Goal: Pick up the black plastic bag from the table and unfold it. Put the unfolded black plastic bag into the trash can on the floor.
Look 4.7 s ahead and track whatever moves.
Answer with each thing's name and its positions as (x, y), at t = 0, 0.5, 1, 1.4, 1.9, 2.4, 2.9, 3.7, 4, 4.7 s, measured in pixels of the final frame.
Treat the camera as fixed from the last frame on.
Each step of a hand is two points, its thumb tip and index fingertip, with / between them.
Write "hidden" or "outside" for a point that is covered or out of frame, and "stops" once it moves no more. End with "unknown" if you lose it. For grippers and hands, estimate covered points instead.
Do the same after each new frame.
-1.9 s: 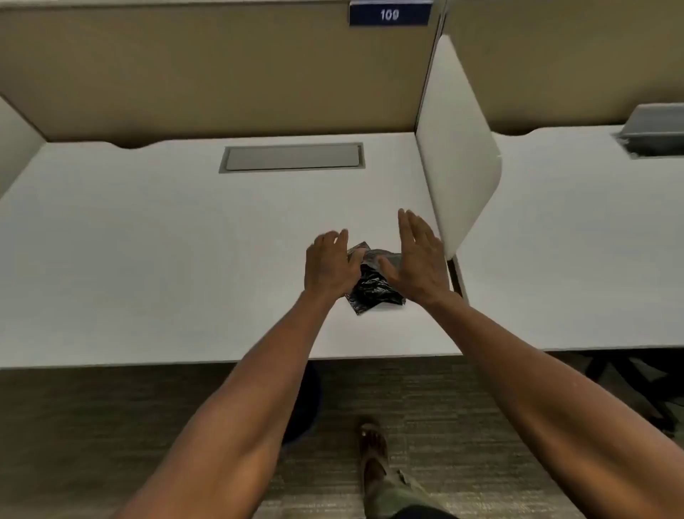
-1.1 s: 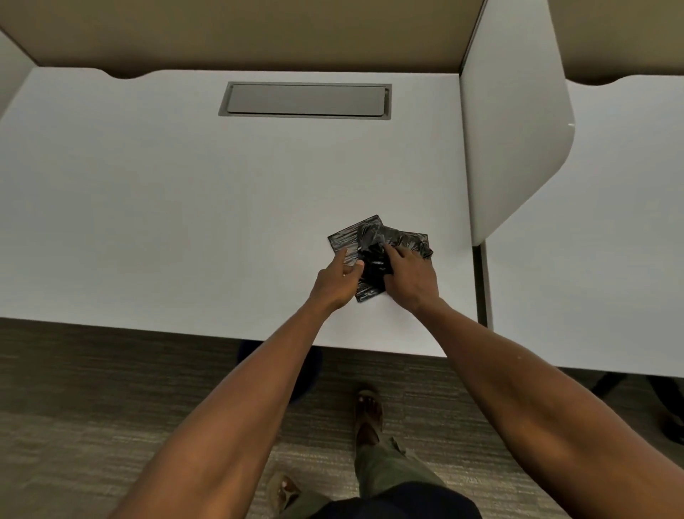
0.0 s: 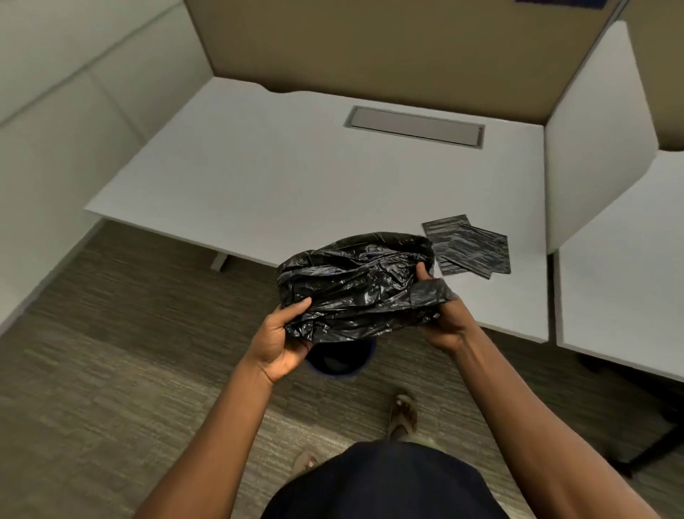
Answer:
black plastic bag: (361, 287) (279, 350) (261, 379) (279, 329) (267, 359) (293, 370) (295, 382) (333, 353) (315, 328) (350, 382)
left hand: (316, 305)/(327, 292) (292, 336)/(292, 316) (171, 349)/(194, 342) (171, 363)/(185, 357) (273, 338)/(270, 332) (231, 350)/(226, 320) (291, 303)/(292, 293) (245, 340)/(261, 339) (199, 318)/(203, 310) (265, 365)/(267, 376)
right hand: (411, 269)/(391, 272) (293, 317)/(288, 325) (342, 308)/(332, 302) (373, 306)/(373, 283) (278, 323)/(286, 323) (368, 341)/(367, 341) (305, 345)/(313, 344) (347, 283)/(339, 287) (368, 247)/(353, 238) (383, 308)/(373, 311)

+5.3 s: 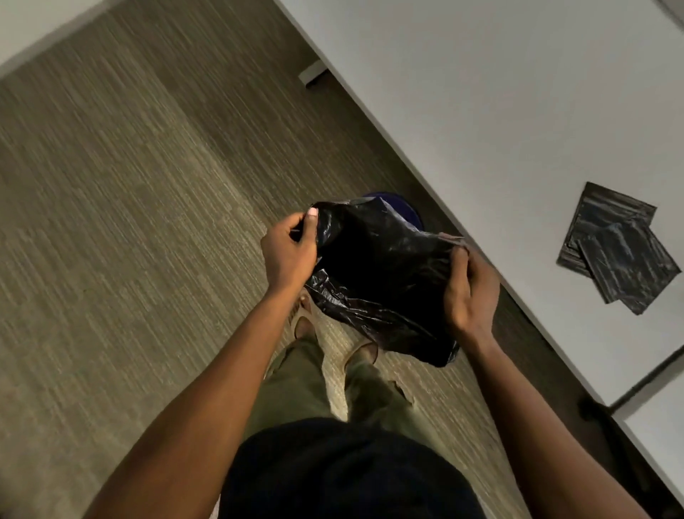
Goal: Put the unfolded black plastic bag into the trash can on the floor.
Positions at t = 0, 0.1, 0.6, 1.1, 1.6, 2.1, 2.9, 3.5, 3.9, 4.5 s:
black plastic bag: (379, 276) (376, 270) (376, 248) (378, 241) (375, 227) (381, 226) (383, 228) (381, 229) (375, 224) (377, 223)
left hand: (314, 212)/(317, 236) (313, 209)/(314, 225) (331, 211)/(331, 222) (337, 202)/(338, 214) (346, 198)/(341, 190) (345, 200)/(348, 197) (348, 198)/(343, 213) (345, 203)/(341, 218) (354, 222)/(354, 214) (345, 241)/(346, 235)
right hand: (460, 241)/(439, 233) (450, 243)/(430, 239) (424, 244)/(418, 242) (427, 225)/(428, 230) (410, 221)/(399, 215) (407, 204)/(413, 200) (406, 197)/(414, 219) (414, 199)/(419, 215) (397, 219)/(403, 214) (399, 257)/(400, 254)

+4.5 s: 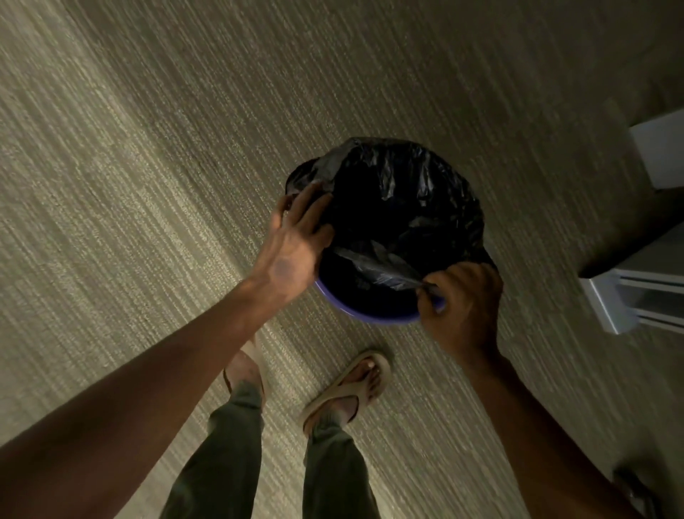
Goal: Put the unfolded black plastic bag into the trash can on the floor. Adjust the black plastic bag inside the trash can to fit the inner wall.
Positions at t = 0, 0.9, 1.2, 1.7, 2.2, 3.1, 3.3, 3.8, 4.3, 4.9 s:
black plastic bag: (393, 216) (387, 232) (392, 231) (395, 230) (387, 228) (386, 228) (386, 225) (390, 227) (391, 230) (378, 227)
round blue trash can: (390, 233) (390, 233) (390, 233) (390, 233) (390, 233) (390, 233) (390, 233) (390, 233) (390, 233) (374, 224)
left hand: (320, 247)/(323, 233) (294, 286)/(306, 284) (310, 232)/(312, 229) (335, 226)/(326, 187) (410, 298)/(405, 273) (394, 299)/(379, 296) (385, 268)/(377, 268) (374, 263)/(372, 257) (312, 218)/(285, 197) (305, 251)/(300, 237)
right hand: (430, 292)/(434, 288) (422, 339)/(416, 315) (456, 288)/(463, 280) (463, 246)/(502, 235) (457, 229)/(467, 233) (404, 199)/(397, 185) (412, 227)/(408, 224) (417, 238)/(418, 227) (490, 236)/(512, 237) (419, 294)/(424, 280)

